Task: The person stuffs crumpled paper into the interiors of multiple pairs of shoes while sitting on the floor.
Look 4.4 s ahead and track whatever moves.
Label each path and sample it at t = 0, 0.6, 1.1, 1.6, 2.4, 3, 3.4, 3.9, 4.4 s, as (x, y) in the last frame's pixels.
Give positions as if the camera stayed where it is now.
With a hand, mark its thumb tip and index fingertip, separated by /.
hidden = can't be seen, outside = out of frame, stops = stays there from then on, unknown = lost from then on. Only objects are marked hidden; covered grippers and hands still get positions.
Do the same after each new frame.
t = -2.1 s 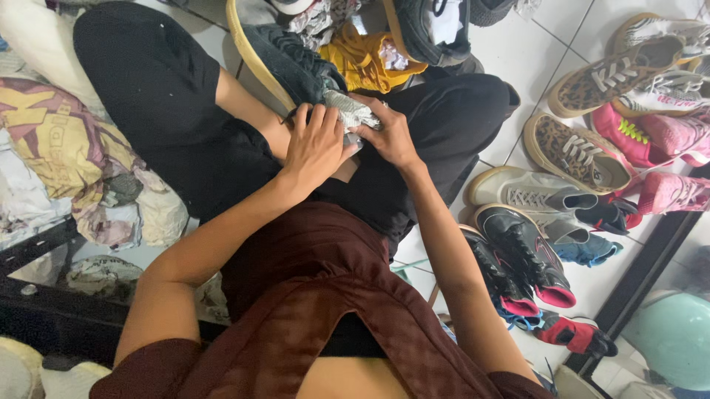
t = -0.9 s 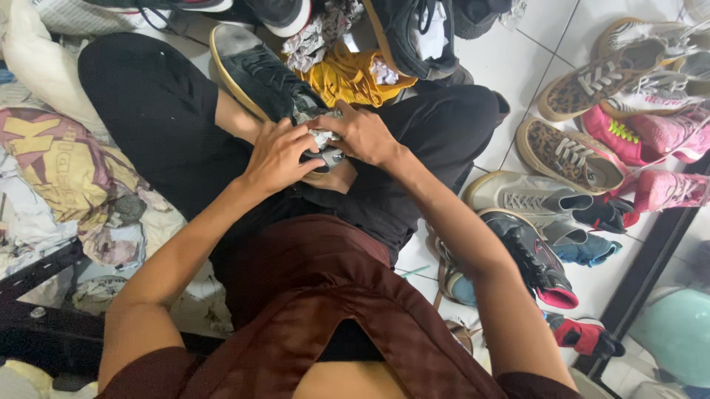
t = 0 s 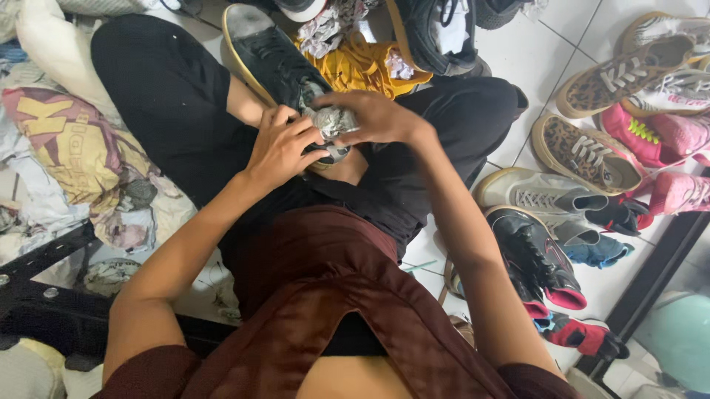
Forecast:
dark sneaker with tan sole and grey toe: (277, 69) (279, 68) (277, 71) (281, 72) (280, 69) (281, 78) (283, 79) (272, 69) (267, 59)
crumpled newspaper wad: (334, 123) (322, 122) (314, 112) (325, 125) (319, 112) (327, 135) (330, 134) hidden hidden
left hand: (326, 151)/(315, 144) (329, 149)/(317, 145) (328, 149)/(318, 146) (327, 152)/(316, 147) (323, 152)/(314, 141) (325, 155)/(311, 149) (319, 162)/(309, 150) (305, 121)/(259, 61) (312, 121)/(256, 67)
right hand: (331, 144)/(312, 100) (331, 137)/(338, 108) (329, 129)/(334, 115) (342, 144)/(340, 143) (325, 158)/(329, 142) (326, 165)/(334, 145) (328, 104)/(324, 96) (300, 92)/(303, 81) (297, 85)/(299, 77)

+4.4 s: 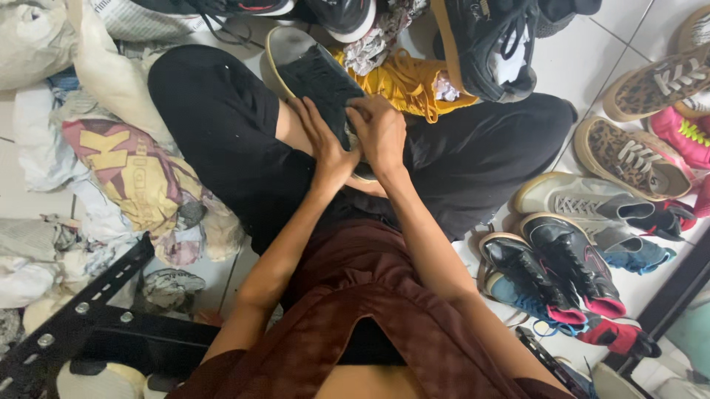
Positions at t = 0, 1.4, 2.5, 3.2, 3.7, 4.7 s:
dark sneaker with tan sole and grey toe: (317, 86) (328, 94) (330, 108) (334, 101) stops
crumpled newspaper wad: hidden hidden (371, 175) (365, 162) (365, 157) (370, 141)
dark sneaker with tan sole and white stuffing: (488, 47) (488, 47) (488, 47) (488, 47) (488, 47) outside
left hand: (358, 143)/(307, 96) (356, 146)/(316, 107) (361, 148)/(302, 111) (352, 136)/(299, 105) (353, 135)/(301, 99) (357, 122)/(300, 88)
right hand: (347, 111)/(349, 103) (349, 134)/(354, 131) (386, 167)/(391, 144) (365, 177)/(385, 144) (381, 183)/(395, 147) (449, 62)/(537, 0)

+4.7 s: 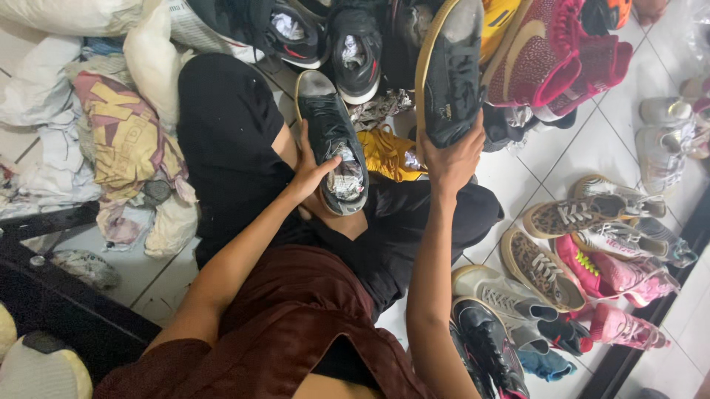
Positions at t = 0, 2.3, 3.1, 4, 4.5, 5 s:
dark sneaker with tan sole and grey toe: (331, 139) hidden (429, 70) (445, 105) (435, 100) (429, 81)
crumpled newspaper wad: (346, 177) hidden hidden (423, 164) (418, 157) (413, 150)
dark sneaker with tan sole and white stuffing: (451, 72) (454, 76) (466, 129) (376, 109) (296, 41) (290, 25)
right hand: (421, 133)/(483, 108) (430, 136)/(483, 106) (429, 177)/(489, 164) (430, 162)/(475, 135) (417, 134)/(462, 110) (424, 115)/(462, 89)

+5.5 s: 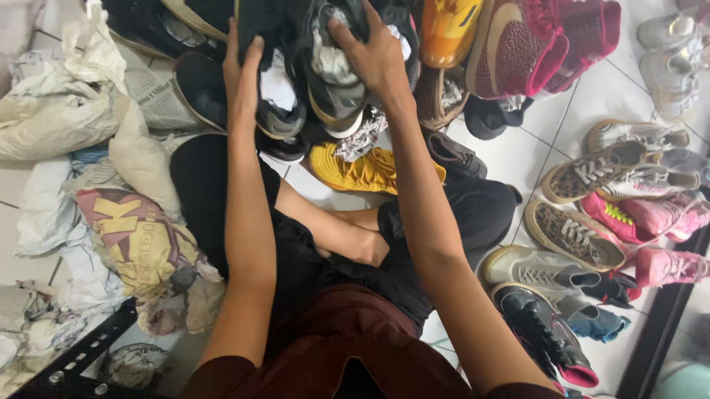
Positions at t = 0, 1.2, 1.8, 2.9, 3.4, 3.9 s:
dark sneaker with tan sole and grey toe: (336, 61) (329, 45) stops
crumpled newspaper wad: (333, 58) (326, 40) stops
dark sneaker with tan sole and white stuffing: (272, 67) (268, 69) (262, 98) stops
leopard print sneaker: (574, 236) (574, 236) (574, 236) (589, 217) (543, 226) (560, 216)
leopard print sneaker: (591, 172) (591, 172) (591, 172) (616, 177) (577, 191) (652, 173)
left hand: (258, 43)/(228, 15) (208, 45)/(211, 17) (202, 101)/(199, 98) unknown
right hand: (332, 25)/(366, 2) (433, 104)/(423, 81) (570, 255)/(588, 253) (593, 182)/(615, 175) (556, 195)/(574, 186) (623, 190)/(651, 176)

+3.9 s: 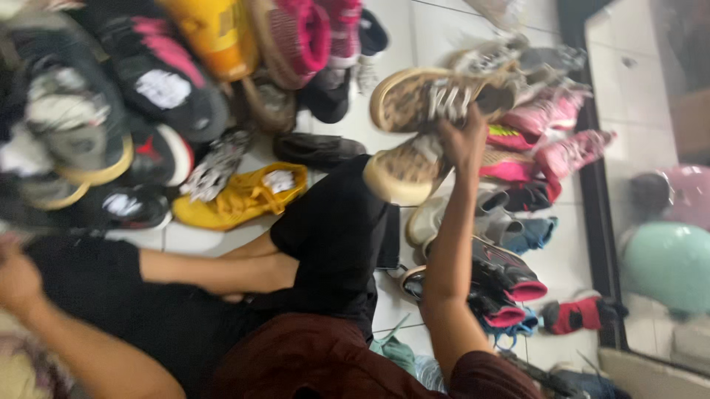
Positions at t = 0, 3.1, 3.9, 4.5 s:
leopard print sneaker: (408, 168) (202, 273) stops
leopard print sneaker: (438, 100) (246, 243) stops
pink and yellow printed wrapper: (11, 383) (11, 383) outside outside
right hand: (438, 123)/(455, 100) (426, 197)/(469, 186) (199, 184)/(215, 170) (197, 186)/(211, 175)

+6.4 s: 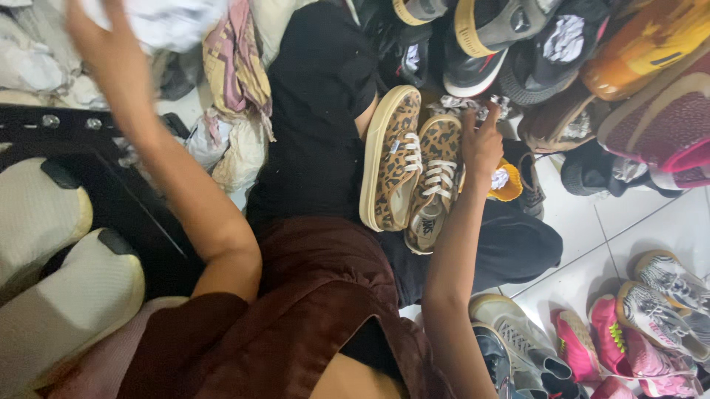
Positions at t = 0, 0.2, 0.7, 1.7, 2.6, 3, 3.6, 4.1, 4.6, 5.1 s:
white crumpled paper: (172, 20) (349, 55) (482, 240) (425, 261) (515, 280) (476, 265) (462, 306) (504, 288) (498, 266) (450, 226)
left hand: outside (301, 40)/(273, 32) (479, 188)/(497, 199) (460, 234)/(443, 249) (529, 325)/(515, 324) (471, 330)/(464, 329) (459, 318)/(440, 320) (476, 246)/(484, 215) (431, 192)/(451, 176) (423, 190)/(440, 171)
right hand: (470, 111)/(486, 103) (480, 142)/(517, 111) (529, 231)/(539, 218) (404, 281)/(413, 275) (524, 257)/(500, 249) (479, 243)/(467, 262) (434, 336)/(448, 244) (483, 287)/(514, 287) (491, 271)/(517, 266) (442, 243)/(474, 223)

